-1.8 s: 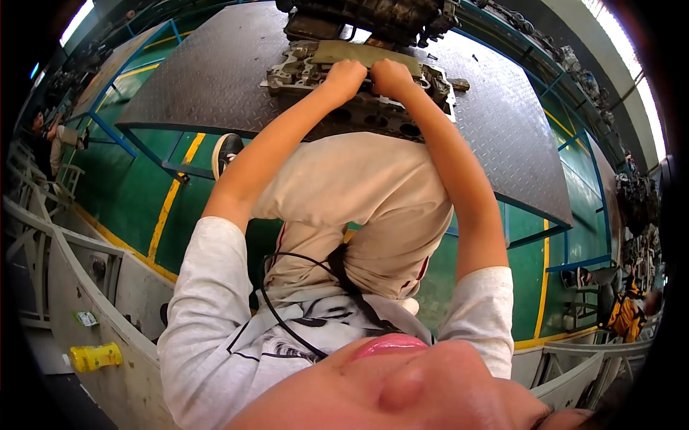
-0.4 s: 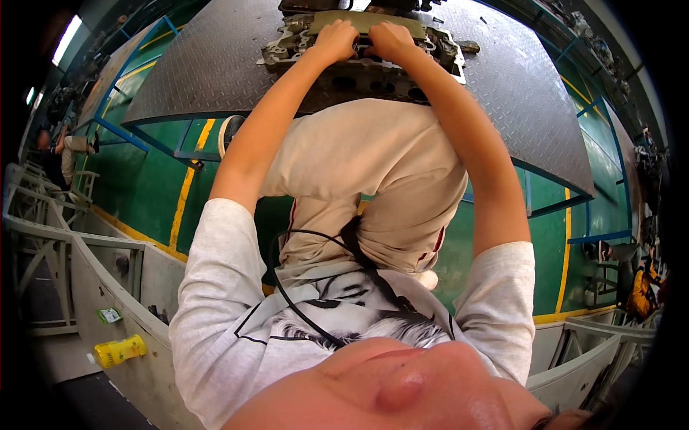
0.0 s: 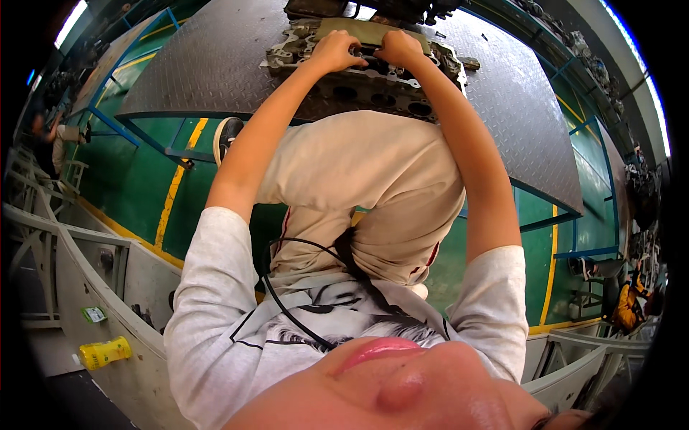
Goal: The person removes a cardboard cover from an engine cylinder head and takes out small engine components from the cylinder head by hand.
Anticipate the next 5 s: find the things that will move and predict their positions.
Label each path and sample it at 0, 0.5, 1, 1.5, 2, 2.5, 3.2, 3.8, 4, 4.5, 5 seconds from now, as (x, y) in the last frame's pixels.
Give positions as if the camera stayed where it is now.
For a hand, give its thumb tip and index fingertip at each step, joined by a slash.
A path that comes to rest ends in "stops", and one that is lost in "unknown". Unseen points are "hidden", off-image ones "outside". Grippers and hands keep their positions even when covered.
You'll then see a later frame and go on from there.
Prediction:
small dark cylindrical metal part: (367, 49) (379, 50) (381, 49) (383, 53) (386, 56) (384, 55) (386, 57) (385, 56) (385, 54) (389, 54) (382, 53)
left hand: (365, 63)/(357, 46) (373, 62)/(370, 54) (370, 62)/(367, 53) (374, 58)/(371, 48) (377, 62)/(377, 54) stops

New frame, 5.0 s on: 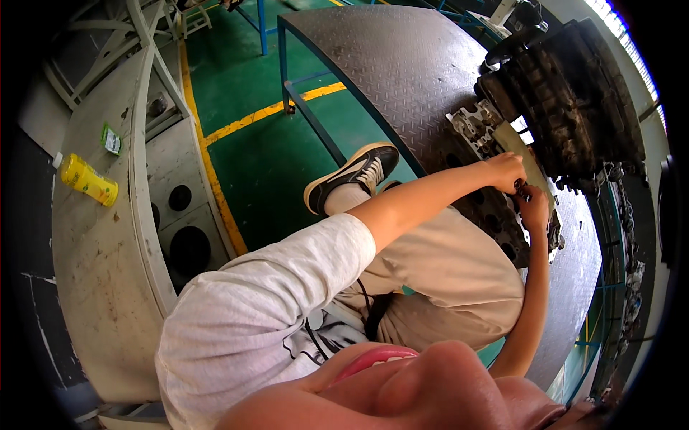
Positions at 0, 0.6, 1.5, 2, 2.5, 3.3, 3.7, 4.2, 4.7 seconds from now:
small dark cylindrical metal part: (521, 188) (520, 186) (514, 182) (507, 173) (466, 165) (451, 162) stops
left hand: (515, 191)/(519, 184) (512, 189)/(516, 185) (510, 186)/(518, 180) (507, 174)/(519, 173) (473, 166)/(484, 156) (461, 164)/(464, 148) (463, 165)/(465, 158) (457, 161)/(459, 146) (457, 164)/(461, 152)
right hand: (519, 198)/(523, 192) (519, 197)/(523, 190) (516, 196)/(519, 190) (519, 197)/(522, 193) (516, 195)/(517, 193) (487, 150)/(490, 145) (493, 150)/(491, 149) (485, 138)/(494, 140) (464, 131)/(470, 133)

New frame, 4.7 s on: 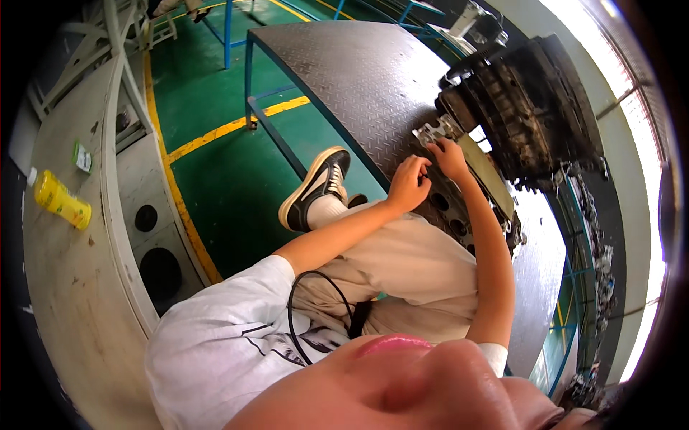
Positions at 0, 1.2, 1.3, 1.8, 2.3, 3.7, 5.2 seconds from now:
small dark cylindrical metal part: (421, 178) (417, 168) (418, 149) hidden hidden hidden hidden
left hand: (425, 176)/(429, 165) (422, 168)/(424, 156) (423, 149)/(422, 136) (421, 133)/(425, 124) (427, 128)/(422, 121) (425, 129)/(424, 124) (487, 193)/(494, 182)
right hand: (430, 145)/(436, 146) (439, 141)/(439, 134) (440, 142)/(441, 133) (433, 148)/(434, 137) (430, 141)/(430, 130) (428, 144)/(433, 132) (511, 230)/(514, 228)

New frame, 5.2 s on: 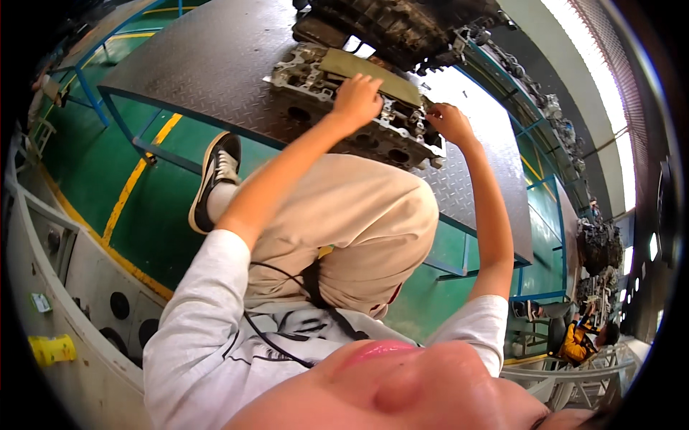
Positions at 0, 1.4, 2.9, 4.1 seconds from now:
left hand: (377, 93)/(380, 79) (381, 112)/(381, 98) (376, 108)/(375, 94) (379, 117)/(382, 105)
right hand: (428, 117)/(431, 113) (408, 123)/(412, 120) (402, 117)/(412, 119) (411, 123)/(417, 115)

